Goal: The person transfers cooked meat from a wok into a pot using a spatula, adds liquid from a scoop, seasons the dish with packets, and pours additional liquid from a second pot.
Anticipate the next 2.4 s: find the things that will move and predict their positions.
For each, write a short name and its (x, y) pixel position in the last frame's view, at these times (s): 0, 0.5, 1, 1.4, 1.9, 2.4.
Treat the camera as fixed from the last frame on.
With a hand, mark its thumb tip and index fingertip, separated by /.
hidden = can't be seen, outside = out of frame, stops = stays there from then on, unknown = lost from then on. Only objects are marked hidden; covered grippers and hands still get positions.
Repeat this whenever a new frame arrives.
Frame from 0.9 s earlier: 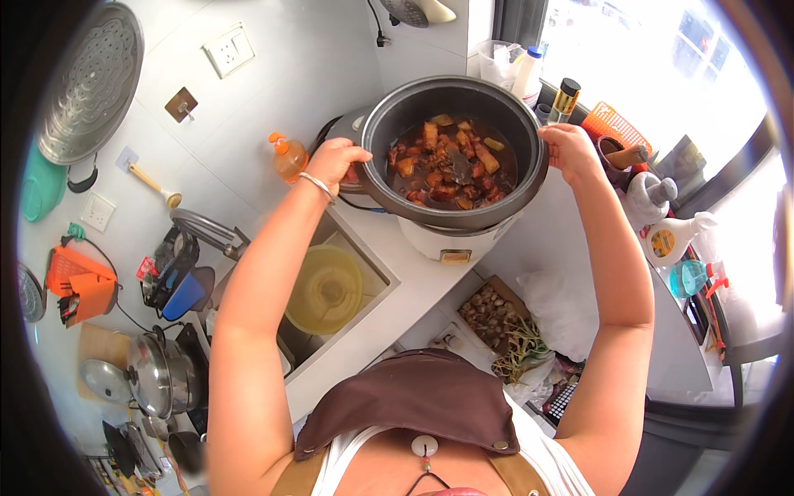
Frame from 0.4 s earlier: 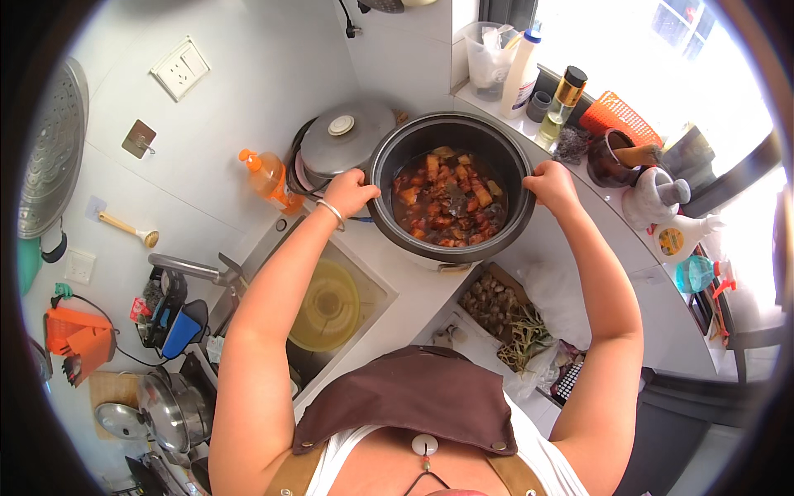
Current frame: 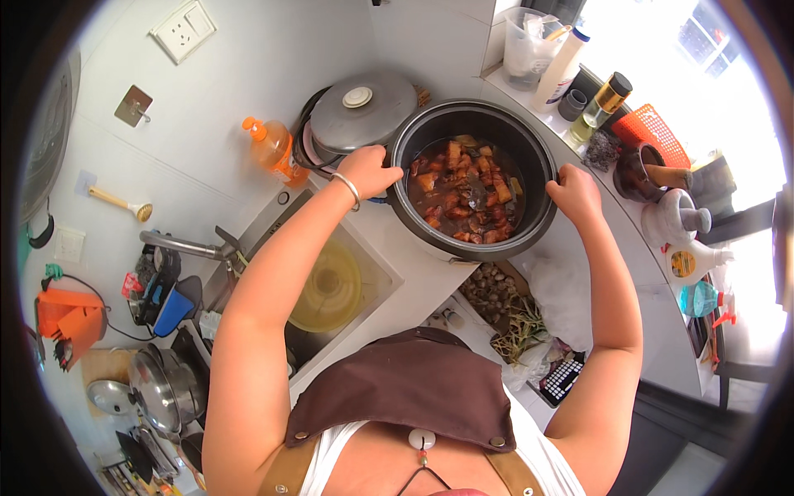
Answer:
metal spatula with black handle: hidden (253, 377) (253, 377) (251, 376) (246, 377) (444, 188)
left hand: (396, 172)/(378, 168) (353, 299)/(341, 292) (265, 413)/(258, 413) (272, 415)/(265, 417) (266, 433)/(263, 434) (362, 367)/(355, 338)
right hand: (552, 185)/(562, 182) (569, 249)/(565, 236) (406, 316)/(396, 310) (334, 365)/(327, 360) (302, 393)/(295, 386) (416, 311)/(417, 299)

